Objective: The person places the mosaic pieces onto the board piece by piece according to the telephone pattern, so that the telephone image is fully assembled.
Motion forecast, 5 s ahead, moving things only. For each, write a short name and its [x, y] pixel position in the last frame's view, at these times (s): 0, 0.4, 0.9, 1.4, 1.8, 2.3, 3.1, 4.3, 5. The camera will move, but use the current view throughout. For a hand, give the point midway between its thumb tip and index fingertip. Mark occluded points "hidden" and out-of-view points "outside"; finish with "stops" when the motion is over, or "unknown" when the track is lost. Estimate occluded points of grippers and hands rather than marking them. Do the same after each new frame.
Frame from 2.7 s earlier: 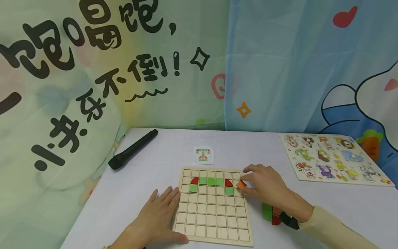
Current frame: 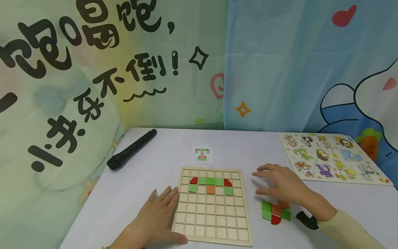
orange square tile: [284, 204] [284, 204] [284, 204] [284, 204] [284, 203] [283, 204] [256, 195] [211, 198] [210, 199]
right hand: [257, 182] [277, 191] [286, 203] [285, 204] [281, 203] [280, 203] [254, 193] [212, 198] [211, 198]

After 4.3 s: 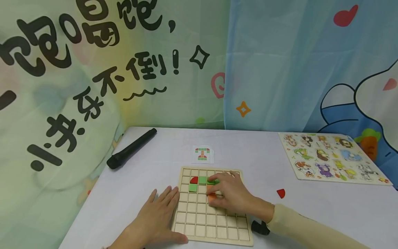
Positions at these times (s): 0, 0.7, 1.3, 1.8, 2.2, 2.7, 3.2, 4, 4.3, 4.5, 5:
orange square tile: hidden hidden hidden hidden hidden [276, 209] [276, 207] [225, 207] [215, 204] [211, 206] [211, 207]
right hand: [212, 197] [211, 198] [215, 193] [246, 190] [270, 202] [278, 210] [276, 207] [229, 205] [220, 202] [217, 203] [216, 207]

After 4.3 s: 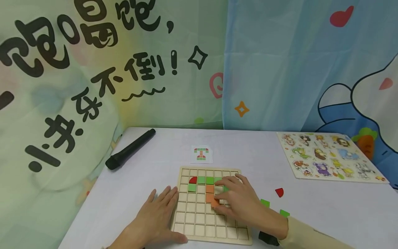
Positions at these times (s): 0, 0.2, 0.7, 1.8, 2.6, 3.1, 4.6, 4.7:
red quarter-circle tile: [280, 192] [280, 192] [280, 192] hidden [280, 191] [277, 189] [220, 205] [220, 207]
right hand: [219, 202] [216, 203] [215, 207] [255, 188] [283, 193] [279, 192] [225, 204] [224, 207]

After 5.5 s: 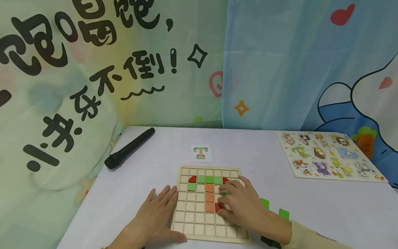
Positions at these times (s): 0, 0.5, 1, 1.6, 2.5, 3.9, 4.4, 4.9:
red quarter-circle tile: [274, 219] [274, 219] [274, 219] [274, 218] [259, 214] [203, 206] [204, 208] [208, 204]
right hand: [224, 206] [249, 195] [271, 206] [274, 220] [261, 214] [208, 206] [204, 209] [208, 209]

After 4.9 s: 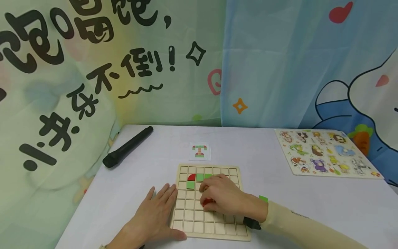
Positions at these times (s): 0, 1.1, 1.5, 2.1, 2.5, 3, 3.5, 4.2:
red quarter-circle tile: [207, 202] [205, 202] [206, 204] [202, 205] stops
right hand: [207, 206] [211, 203] [207, 205] [206, 207] [203, 207] [204, 206] [223, 196] [261, 205]

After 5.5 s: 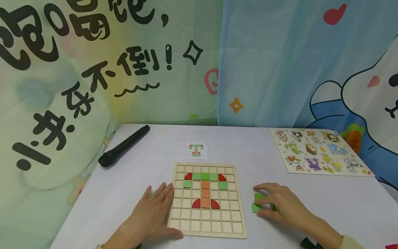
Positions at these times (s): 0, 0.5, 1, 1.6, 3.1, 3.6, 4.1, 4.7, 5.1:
green square tile: [256, 207] [237, 204] [205, 208] [196, 215] stops
green square tile: [258, 197] [258, 197] [258, 197] [258, 197] [258, 197] [258, 197] [252, 195] [215, 209] [207, 213]
right hand: [257, 208] [240, 203] [209, 207] [200, 213] [252, 192] [261, 198] [255, 196] [220, 208] [213, 213]

